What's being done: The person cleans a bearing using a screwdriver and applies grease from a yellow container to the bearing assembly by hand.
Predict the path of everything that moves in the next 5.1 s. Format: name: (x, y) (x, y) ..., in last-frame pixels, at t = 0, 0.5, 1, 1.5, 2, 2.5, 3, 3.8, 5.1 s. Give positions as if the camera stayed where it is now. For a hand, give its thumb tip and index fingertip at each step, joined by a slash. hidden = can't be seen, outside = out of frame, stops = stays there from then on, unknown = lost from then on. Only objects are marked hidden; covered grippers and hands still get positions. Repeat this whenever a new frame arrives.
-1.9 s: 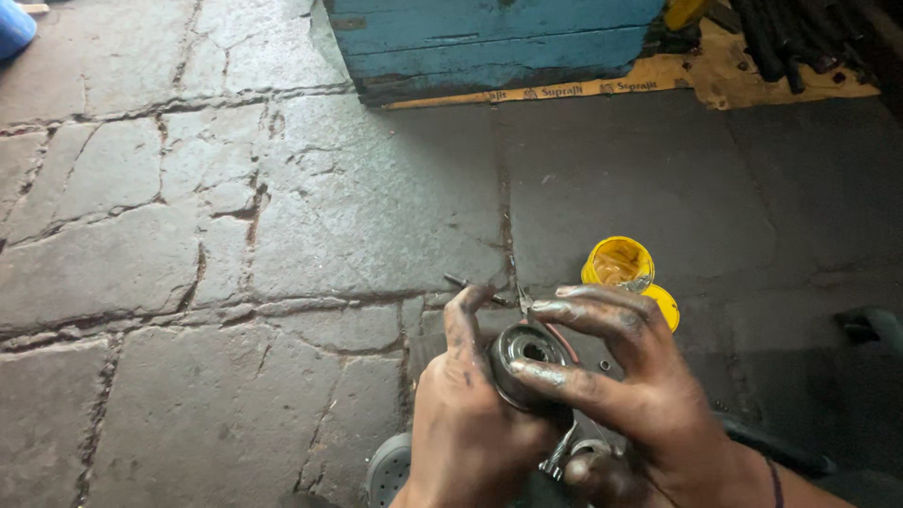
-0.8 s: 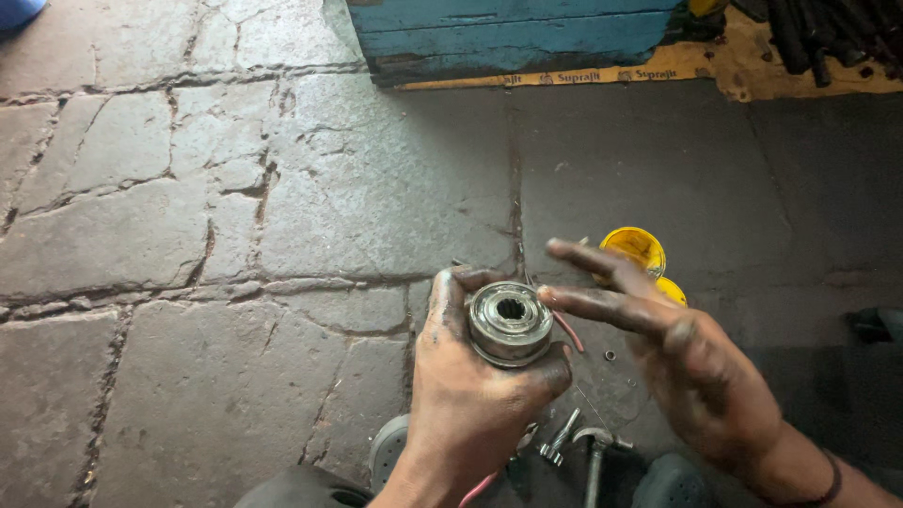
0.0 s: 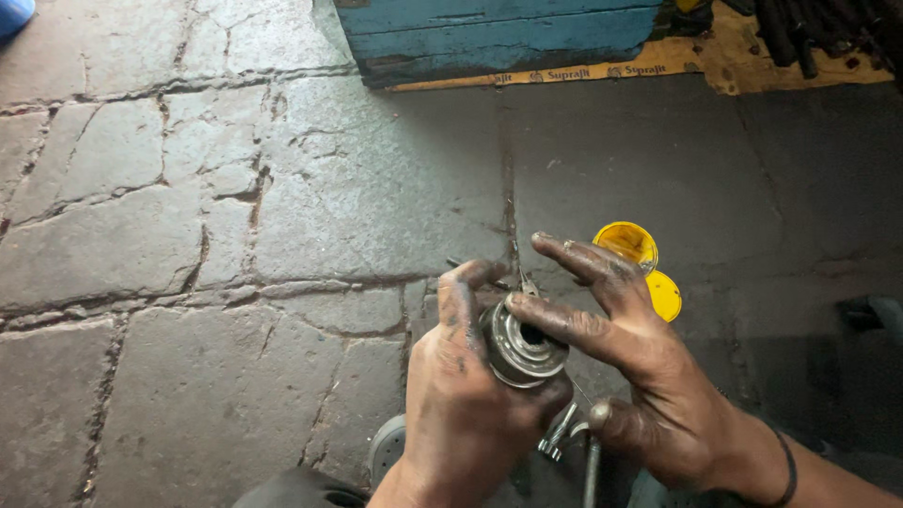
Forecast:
round metal bearing assembly: (525, 343) (531, 347) (530, 351) (522, 345) (497, 332) (518, 342) (507, 336) (491, 321) (508, 326)
left hand: (558, 367)/(493, 268) (568, 382)/(502, 278) (583, 388)/(513, 283) (564, 355)/(509, 279) (542, 350)/(481, 271) (553, 368)/(485, 262) (549, 356)/(492, 269) (541, 336)/(477, 265) (548, 352)/(479, 267)
right hand: (606, 414)/(520, 306) (744, 263)/(578, 301) (606, 396)/(538, 307) (616, 380)/(525, 308) (613, 375)/(557, 332) (586, 417)/(508, 327) (631, 355)/(529, 306) (573, 397)/(528, 305) (619, 365)/(560, 319)

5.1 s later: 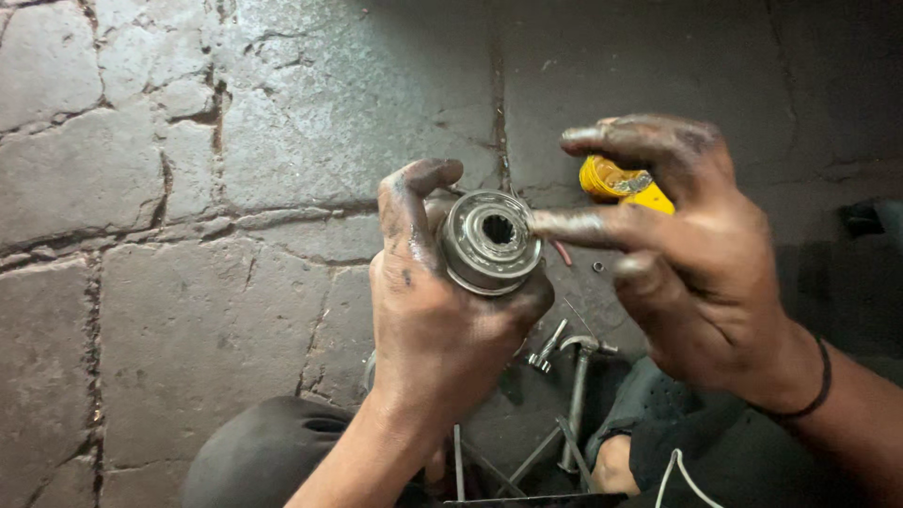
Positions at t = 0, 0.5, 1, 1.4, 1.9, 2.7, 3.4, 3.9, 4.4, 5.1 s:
round metal bearing assembly: (491, 243) (497, 248) (511, 257) (511, 258) (513, 255) (487, 245) (500, 246) (513, 251) (543, 274) (571, 318)
left hand: (538, 269)/(452, 175) (543, 277)/(497, 211) (542, 279)/(507, 227) (552, 281)/(504, 227) (552, 287)/(504, 231) (540, 274)/(494, 221) (518, 262)/(481, 201) (537, 271)/(507, 228) (576, 313)/(543, 248) (587, 407)/(596, 356)
right hand: (624, 276)/(551, 229) (604, 295)/(536, 257) (598, 286)/(545, 250) (588, 333)/(533, 278) (581, 332)/(531, 279) (724, 115)/(566, 192) (622, 370)/(601, 209) (558, 383)/(560, 204) (587, 373)/(579, 222) (669, 337)/(659, 206)

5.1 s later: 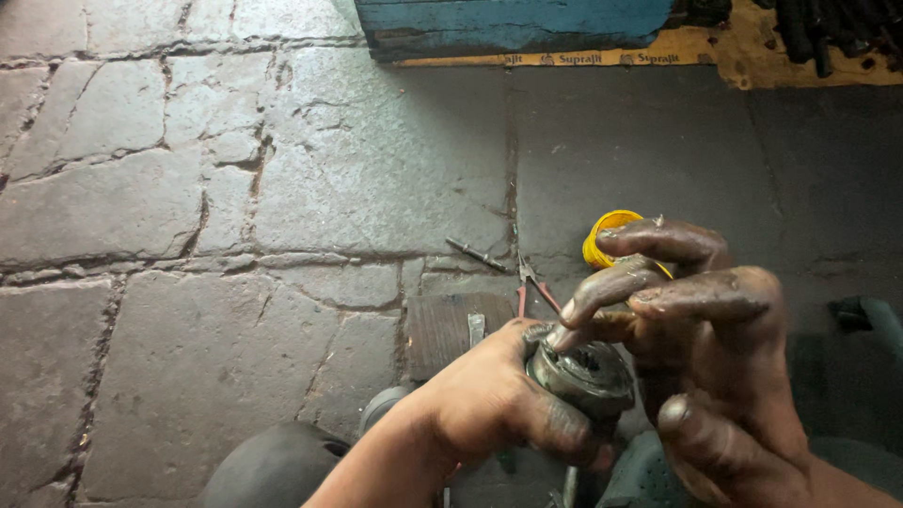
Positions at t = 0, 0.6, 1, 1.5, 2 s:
round metal bearing assembly: (580, 377) (583, 394) (552, 356) (551, 350) (547, 339)
left hand: (590, 460)/(601, 415) (581, 494)/(599, 418) (592, 433)/(569, 353) (577, 393)/(546, 303) (558, 359)/(536, 292)
right hand: (665, 394)/(660, 288) (836, 277)/(695, 209) (811, 287)/(696, 191) (710, 363)/(704, 227) (670, 378)/(674, 232)

